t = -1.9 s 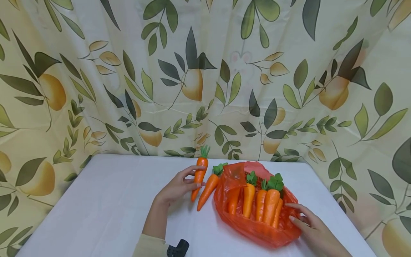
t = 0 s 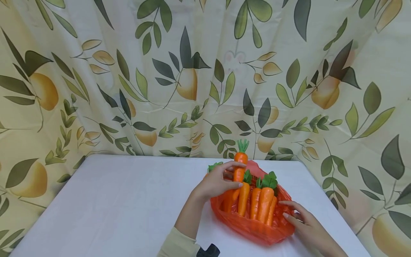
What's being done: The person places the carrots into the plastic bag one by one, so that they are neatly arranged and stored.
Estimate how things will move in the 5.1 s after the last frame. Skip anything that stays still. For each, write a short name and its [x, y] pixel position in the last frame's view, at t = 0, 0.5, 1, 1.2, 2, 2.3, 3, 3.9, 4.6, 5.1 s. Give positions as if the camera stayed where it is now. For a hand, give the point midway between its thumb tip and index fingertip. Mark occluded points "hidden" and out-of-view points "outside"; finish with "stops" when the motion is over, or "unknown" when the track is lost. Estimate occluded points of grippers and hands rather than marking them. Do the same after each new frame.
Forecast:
carrot with thin spiky leaves: [239, 172] [252, 178] [255, 189] [253, 193] [251, 197] stops
left hand: [252, 176] [265, 183] [267, 192] [266, 197] [264, 203] [265, 203] [260, 202] [254, 192] [240, 182] [231, 178]

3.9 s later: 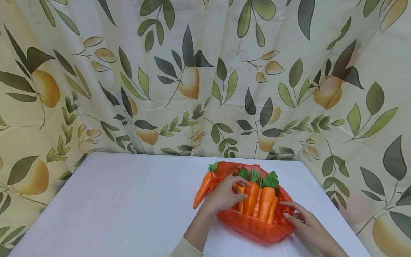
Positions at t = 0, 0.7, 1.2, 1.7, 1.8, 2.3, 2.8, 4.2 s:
left hand: [256, 191] [241, 181] [232, 177] [220, 178] [218, 179] [213, 183] [214, 188] [212, 188]

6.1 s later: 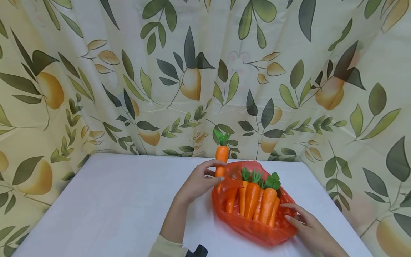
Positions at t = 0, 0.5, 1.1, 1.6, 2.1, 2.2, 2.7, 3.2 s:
carrot with broad green leaves: [221, 163] [244, 171] [253, 186] [243, 187] [242, 194] stops
left hand: [232, 172] [256, 181] [263, 194] [252, 195] [250, 204] [250, 203] [249, 198] [251, 190]
right hand: [289, 210] [289, 211] [290, 211] [289, 210] [289, 211] [289, 211] [289, 211] [295, 204]

